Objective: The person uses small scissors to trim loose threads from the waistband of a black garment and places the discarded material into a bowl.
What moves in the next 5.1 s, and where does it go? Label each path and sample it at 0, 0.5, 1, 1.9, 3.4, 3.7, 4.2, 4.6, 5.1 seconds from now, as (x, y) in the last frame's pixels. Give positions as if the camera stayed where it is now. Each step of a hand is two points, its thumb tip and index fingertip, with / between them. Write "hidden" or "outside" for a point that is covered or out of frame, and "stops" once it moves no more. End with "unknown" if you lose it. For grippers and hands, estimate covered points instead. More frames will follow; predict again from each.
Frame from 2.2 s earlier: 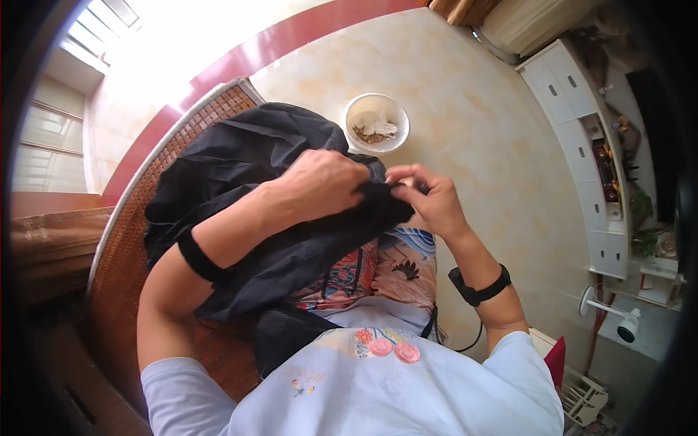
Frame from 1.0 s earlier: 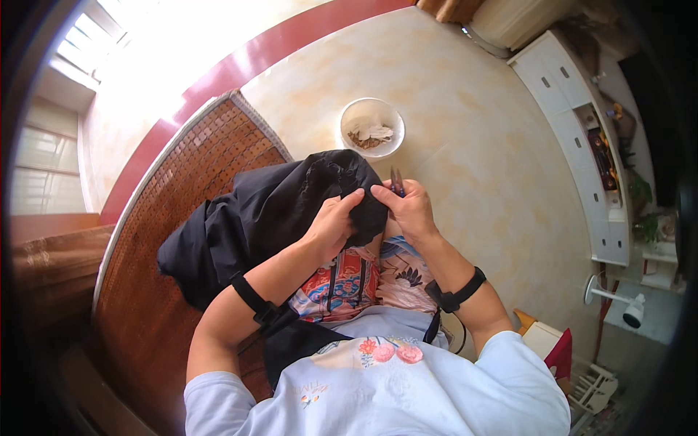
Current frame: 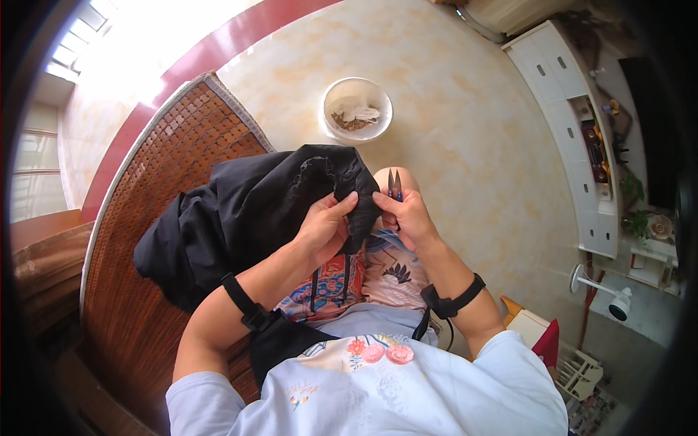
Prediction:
small blue-handled thread scissors: (395, 187) (398, 211) (391, 208) (390, 208) (381, 199) (380, 197) (412, 172) (401, 184) (398, 188)
right hand: (377, 188)/(378, 193) (396, 213)/(395, 224) (392, 213)/(396, 228) (387, 214)/(397, 223) (380, 202)/(388, 208) (379, 200)/(386, 204) (393, 176)/(396, 178) (375, 184)/(382, 189) (370, 188)/(386, 193)

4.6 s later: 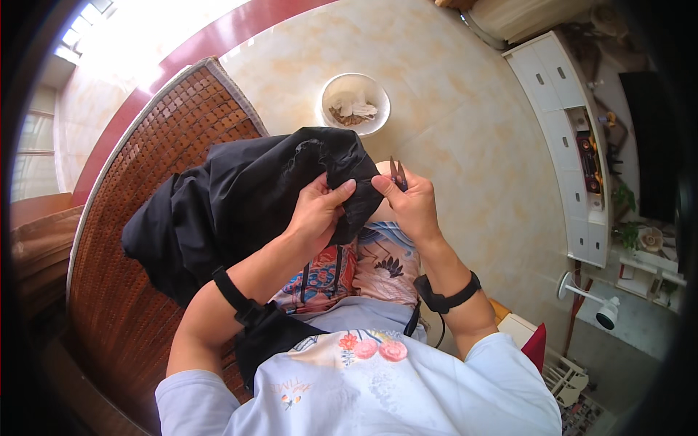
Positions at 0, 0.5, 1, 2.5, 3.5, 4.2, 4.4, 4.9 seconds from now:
small blue-handled thread scissors: (398, 177) (395, 180) (406, 178) (394, 202) (395, 183) (388, 208) (388, 207) (395, 199)
left hand: (353, 178)/(356, 172) (362, 185)/(361, 173) (364, 184)/(369, 181) (364, 185)/(370, 184) (369, 187)/(375, 182) (368, 184)/(372, 188) stops
right hand: (372, 175)/(378, 181) (367, 178)/(382, 185) (397, 181)/(388, 181) (390, 203)/(397, 214) (390, 187)/(389, 194) (385, 212)/(398, 223) (386, 210)/(395, 222) (389, 201)/(393, 211)

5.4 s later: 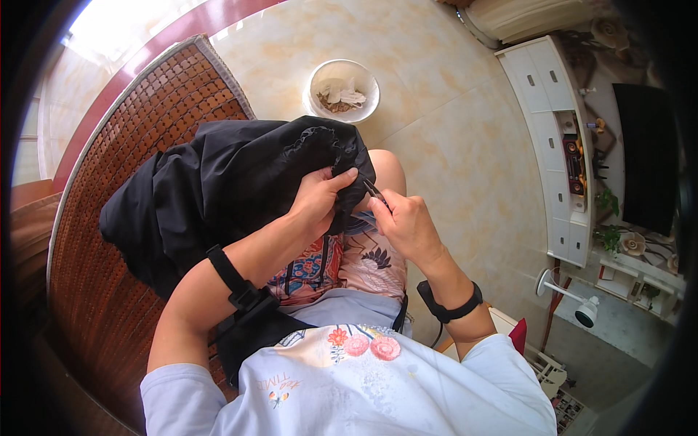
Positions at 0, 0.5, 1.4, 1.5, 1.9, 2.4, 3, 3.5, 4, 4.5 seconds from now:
black garment: (232, 183) (233, 183) (232, 183) (231, 183) (231, 183) (231, 181) (238, 179) (250, 169) (244, 171) (244, 171)
small blue-handled thread scissors: (376, 194) (376, 191) (373, 186) (372, 185) (377, 196) (361, 160) (377, 162) (395, 178) (383, 185) (382, 183)
left hand: (355, 167)/(360, 171) (355, 167)/(361, 170) (357, 167)/(359, 168) (357, 168)/(359, 168) (349, 164)/(353, 161) (311, 151)/(329, 157) (333, 168)/(339, 164) (358, 158)/(359, 162) stops
right hand: (374, 198)/(385, 210) (374, 195)/(385, 209) (370, 190)/(376, 202) (369, 190)/(376, 200) (374, 196)/(379, 198) (347, 157)/(330, 164) (355, 161)/(360, 167) (390, 181)/(383, 185) (377, 187)/(386, 203) (379, 183)/(387, 202)

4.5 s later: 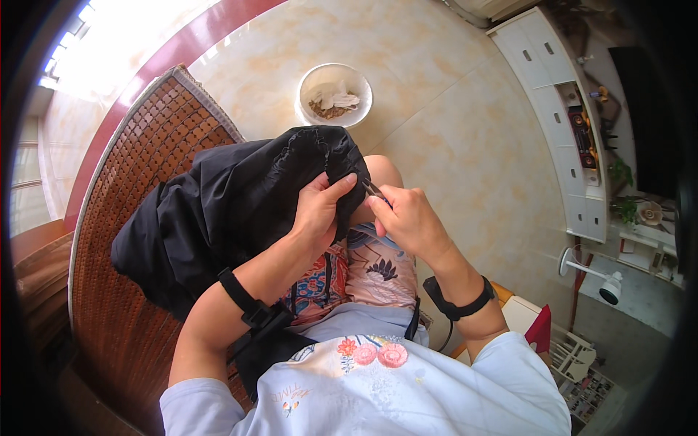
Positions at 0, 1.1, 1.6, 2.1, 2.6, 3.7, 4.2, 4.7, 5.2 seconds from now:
small blue-handled thread scissors: (376, 193) (375, 164) (380, 195) (378, 195) (366, 187) (388, 175) (389, 177) (391, 201) (382, 201)
right hand: (374, 194)/(385, 212) (358, 167)/(360, 179) (377, 196)/(377, 201) (374, 194)/(383, 205) (371, 193)/(378, 195) (367, 177)/(371, 188) (371, 179)/(377, 186) (386, 201)/(383, 212) (379, 206)/(381, 223)

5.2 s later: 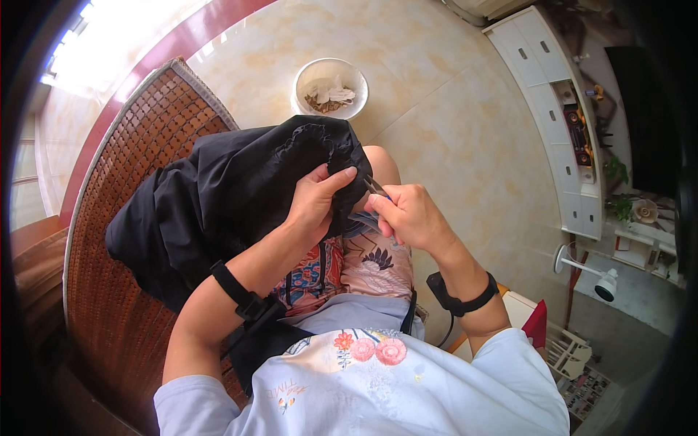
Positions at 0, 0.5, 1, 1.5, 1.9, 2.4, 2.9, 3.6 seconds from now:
small blue-handled thread scissors: (377, 190) (370, 182) (388, 173) (384, 165) (385, 193) (378, 191) (378, 191) (446, 131)
left hand: (353, 167)/(355, 166) (353, 168)/(355, 165) (357, 179)/(357, 169) (348, 175)/(353, 165) (347, 171)/(351, 162) (348, 172)/(350, 162) (349, 173)/(349, 162) (355, 186)/(355, 166)
right hand: (375, 194)/(376, 212) (368, 193)/(378, 206) (375, 165)/(383, 170) (364, 163)/(358, 176) (380, 196)/(376, 206) (375, 197)/(380, 215) (375, 195)/(382, 213) (441, 125)/(419, 131)

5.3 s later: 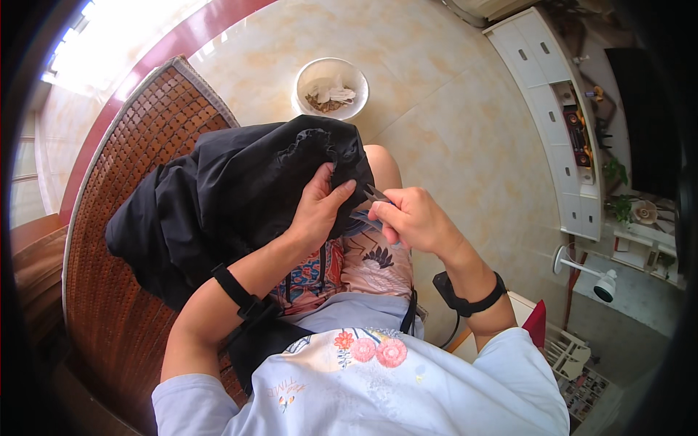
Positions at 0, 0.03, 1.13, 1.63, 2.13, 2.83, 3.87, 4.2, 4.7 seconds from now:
small blue-handled thread scissors: (378, 196) (379, 196) (380, 165) (397, 160) (382, 195) (406, 160) (399, 183) (388, 161) (382, 178)
left hand: (353, 177)/(354, 161) (353, 177)/(354, 161) (345, 168)/(354, 163) (354, 164)/(358, 157) (357, 173)/(355, 158) (357, 175)/(360, 163) (353, 168)/(354, 163) (344, 163)/(348, 160) (338, 152)/(353, 157)
right hand: (377, 201)/(377, 216) (377, 201)/(377, 216) (358, 166)/(362, 175) (386, 166)/(388, 173) (385, 194)/(394, 207) (389, 167)/(392, 166) (387, 177)/(386, 178) (368, 167)/(370, 174) (382, 183)/(383, 198)

